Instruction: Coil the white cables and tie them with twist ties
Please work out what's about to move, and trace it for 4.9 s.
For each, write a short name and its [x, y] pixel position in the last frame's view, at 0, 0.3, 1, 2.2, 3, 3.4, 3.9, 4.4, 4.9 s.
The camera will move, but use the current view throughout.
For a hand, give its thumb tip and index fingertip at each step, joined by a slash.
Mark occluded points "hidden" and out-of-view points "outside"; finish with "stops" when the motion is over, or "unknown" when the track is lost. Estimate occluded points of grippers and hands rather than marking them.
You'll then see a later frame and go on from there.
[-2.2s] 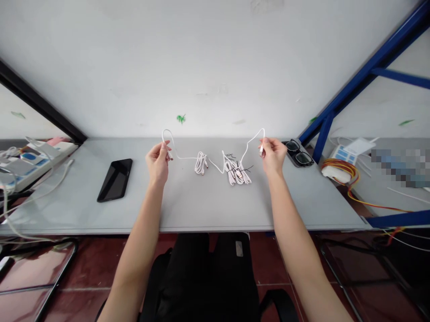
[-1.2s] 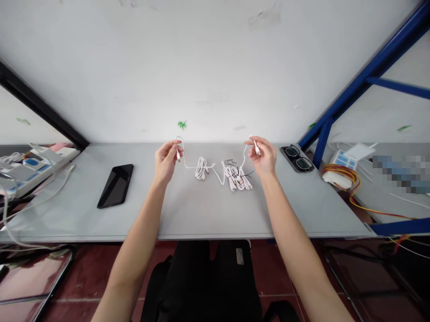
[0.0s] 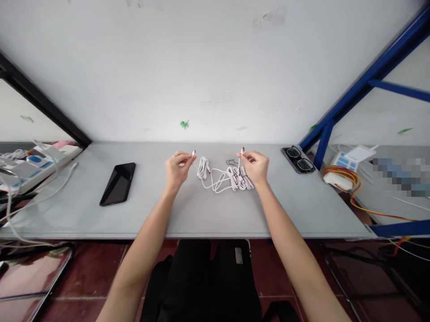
white cable: [218, 186] [218, 186] [218, 187] [217, 168] [219, 167] [218, 180] [217, 171] [216, 174] [220, 177]
left hand: [195, 157]/[196, 159] [197, 158]/[197, 160] [201, 159]/[200, 162] [181, 152]/[193, 156] [194, 156]/[193, 150] [196, 156]/[193, 163] [213, 186]/[210, 179] [208, 193]/[218, 187] [194, 152]/[188, 165]
right hand: [239, 154]/[240, 159] [239, 154]/[241, 160] [236, 155]/[239, 161] [243, 157]/[243, 144] [261, 145]/[256, 149] [273, 143]/[263, 151] [273, 144]/[263, 151] [274, 144]/[265, 151] [248, 150]/[243, 157]

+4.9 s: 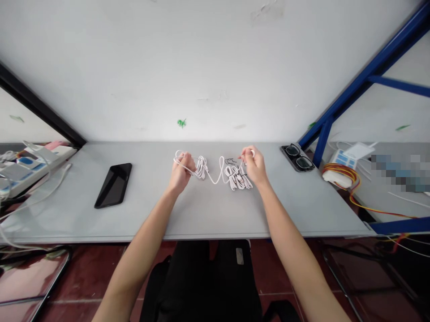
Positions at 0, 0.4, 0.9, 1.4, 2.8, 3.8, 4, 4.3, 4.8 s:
white cable: [218, 176] [211, 177] [211, 169] [213, 163] [212, 169] [213, 174] [213, 175] [212, 174] [223, 173]
left hand: [191, 151]/[186, 165] [175, 148]/[178, 158] [167, 149]/[171, 156] [189, 153]/[190, 161] [192, 155]/[197, 160] [192, 154]/[202, 159] stops
right hand: [246, 148]/[242, 156] [225, 183]/[225, 177] [224, 180]/[223, 184] [238, 152]/[236, 161] [237, 157]/[238, 163] [222, 167]/[225, 170] unknown

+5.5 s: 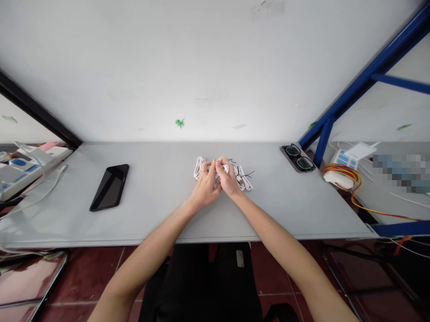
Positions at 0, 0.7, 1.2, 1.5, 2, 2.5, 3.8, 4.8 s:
black twist tie: hidden hidden [228, 162] [228, 162] [228, 162] [229, 161] [221, 152] [212, 161]
left hand: [220, 182]/[223, 163] [216, 178]/[216, 180] [214, 176]/[206, 182] [213, 176]/[204, 182] [213, 176]/[204, 181] [213, 175]/[205, 181] [220, 173]/[214, 176] unknown
right hand: [216, 162]/[220, 170] [214, 164]/[206, 167] [230, 155]/[227, 158] [241, 159]/[239, 160] [236, 163]/[234, 163] [236, 162]/[234, 164] [223, 158]/[223, 159] [221, 168]/[219, 174]

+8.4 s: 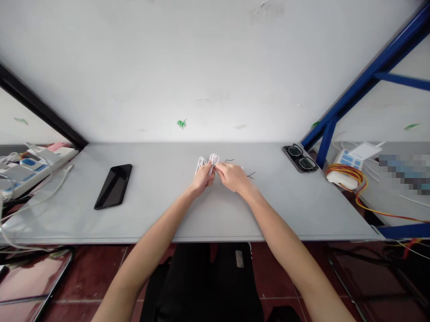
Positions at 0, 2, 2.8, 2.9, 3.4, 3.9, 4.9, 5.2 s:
white cable: [213, 163] hidden [217, 161] [217, 162] [219, 165] [220, 176] [223, 179] [222, 180]
black twist tie: [214, 166] [215, 166] [216, 166] [216, 167] [217, 168] [220, 175] stops
right hand: [219, 170]/[219, 177] [217, 165]/[219, 172] [219, 168]/[221, 173] [219, 169]/[219, 172] [219, 166]/[222, 175] [245, 160]/[245, 164] [237, 161]/[236, 164] [242, 160]/[239, 162]

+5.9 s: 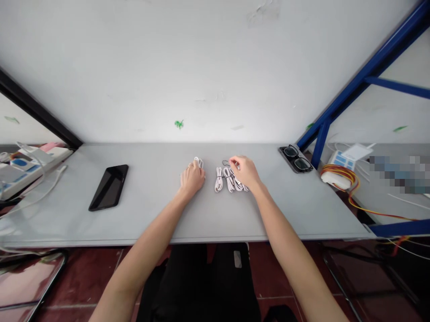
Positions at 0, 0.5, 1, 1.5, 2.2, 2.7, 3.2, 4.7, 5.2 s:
white cable: [199, 164] [204, 165] [203, 159] [203, 163] [209, 164] [215, 163] [213, 167] [214, 163] [212, 157]
left hand: [199, 169]/[199, 167] [196, 162]/[200, 155] [197, 156]/[201, 150] [200, 158]/[204, 154] [203, 160]/[206, 170] [211, 164]/[216, 169] [211, 163]/[209, 171] [192, 154]/[194, 160] [174, 151]/[176, 154]
right hand: [231, 162]/[228, 165] [225, 164]/[222, 165] [211, 175]/[218, 155] [212, 168]/[212, 172] [221, 161]/[216, 159] [222, 161]/[217, 158] [216, 168]/[214, 161] [248, 146]/[247, 156] [258, 141]/[252, 149]

